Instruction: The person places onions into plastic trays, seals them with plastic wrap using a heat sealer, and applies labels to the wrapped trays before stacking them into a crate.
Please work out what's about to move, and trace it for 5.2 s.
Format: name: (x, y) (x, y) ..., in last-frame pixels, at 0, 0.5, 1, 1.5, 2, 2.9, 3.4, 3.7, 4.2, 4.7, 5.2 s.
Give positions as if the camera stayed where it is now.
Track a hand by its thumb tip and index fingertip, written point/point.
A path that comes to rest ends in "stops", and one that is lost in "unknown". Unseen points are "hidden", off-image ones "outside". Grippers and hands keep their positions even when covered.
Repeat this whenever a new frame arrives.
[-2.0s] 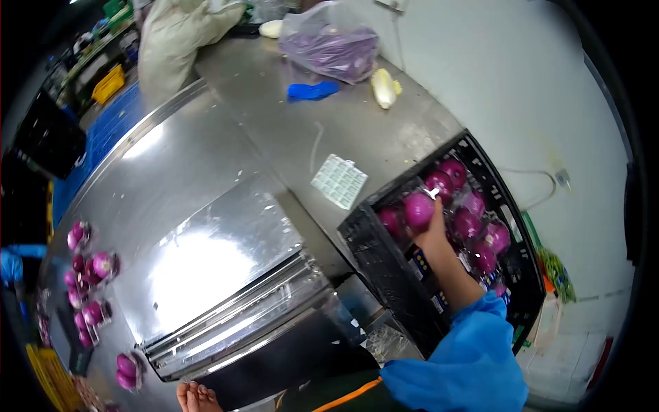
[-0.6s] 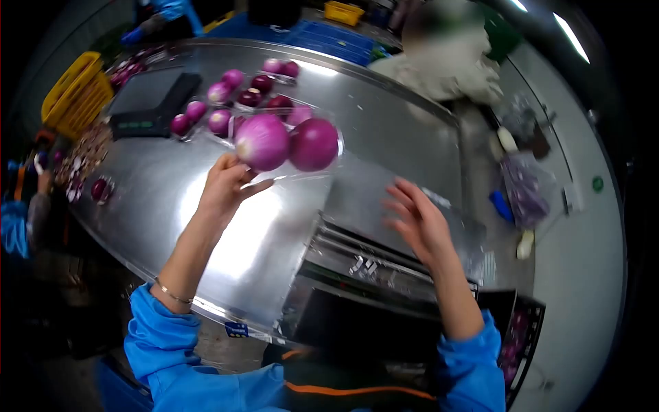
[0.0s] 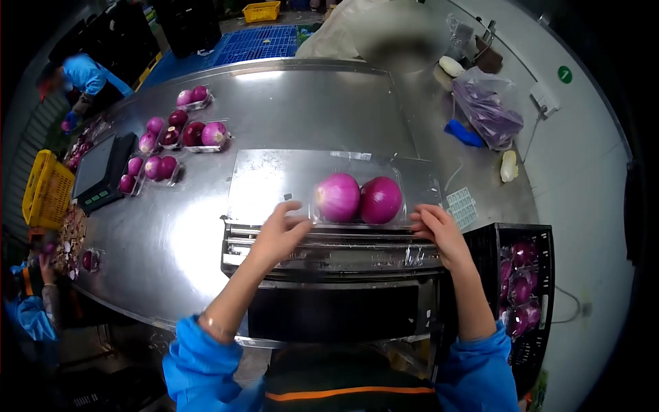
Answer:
clear tray of two red onions: hidden hidden hidden hidden hidden hidden (535, 277) (514, 263) (511, 257) hidden hidden
clear tray of two red onions: (358, 199) (358, 199) (358, 199) (358, 204) (340, 324) (326, 368) (501, 346) (523, 338) (488, 302) hidden hidden
clear plastic wrap: (350, 244) (353, 261) (365, 139) (358, 194) (340, 320) (328, 362) hidden hidden hidden hidden hidden
left hand: (307, 227)/(301, 211) (285, 252)/(276, 264) (256, 80)/(290, 68) (318, 167)/(331, 169) (283, 319)/(292, 318) (300, 346)/(309, 346) (491, 327)/(496, 312) (508, 296)/(523, 290) (498, 255)/(502, 252) (520, 254)/(520, 246) (146, 274)/(145, 272)
right hand: (427, 210)/(419, 210) (418, 261)/(424, 269) (478, 112)/(470, 109) (391, 176)/(378, 173) (380, 312)/(373, 289) (345, 352)/(334, 352) (526, 352)/(521, 329) (545, 328)/(539, 319) (515, 303)/(505, 291) (515, 297)/(507, 297) (320, 302)/(317, 292)

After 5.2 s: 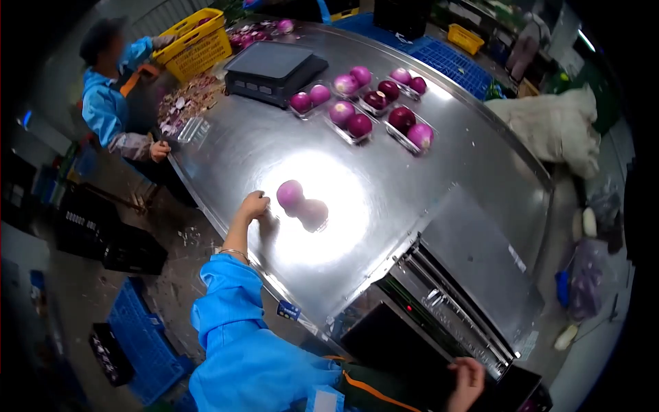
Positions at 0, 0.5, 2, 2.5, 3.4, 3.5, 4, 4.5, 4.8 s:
clear tray of two red onions: (302, 204) (317, 178) (523, 304) (496, 293) (418, 365) (418, 363) (376, 384) (374, 402) outside
clear plastic wrap: hidden hidden (473, 370) (512, 286) (437, 371) (435, 369) (390, 391) outside hidden
left hand: (268, 201)/(265, 197) (277, 193)/(273, 184) (416, 364)/(400, 371) (521, 250)/(510, 258) (409, 342)/(404, 345) (412, 335)/(407, 340) (344, 350)/(343, 363) (406, 384)/(414, 387) outside
right hand: (461, 367)/(463, 359) (434, 353)/(430, 346) outside (535, 281)/(527, 278) (469, 384)/(467, 371) (472, 389)/(462, 383) outside outside/(418, 407) outside

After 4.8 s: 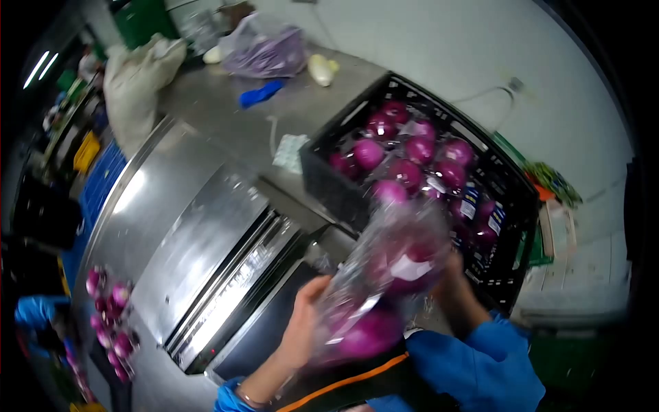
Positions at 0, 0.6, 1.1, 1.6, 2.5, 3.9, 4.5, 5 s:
clear tray of two red onions: (383, 288) (426, 230) (429, 223) hidden hidden hidden hidden hidden
clear tray of two red onions: (123, 344) (123, 344) (123, 344) (123, 344) hidden (184, 263) stops
left hand: (316, 310)/(321, 281) (389, 188)/(380, 185) (386, 182)/(383, 176) (246, 332)/(242, 315) unknown
right hand: (448, 234)/(410, 220) (450, 198)/(434, 201) (446, 200)/(447, 206) (394, 202)/(395, 198) unknown

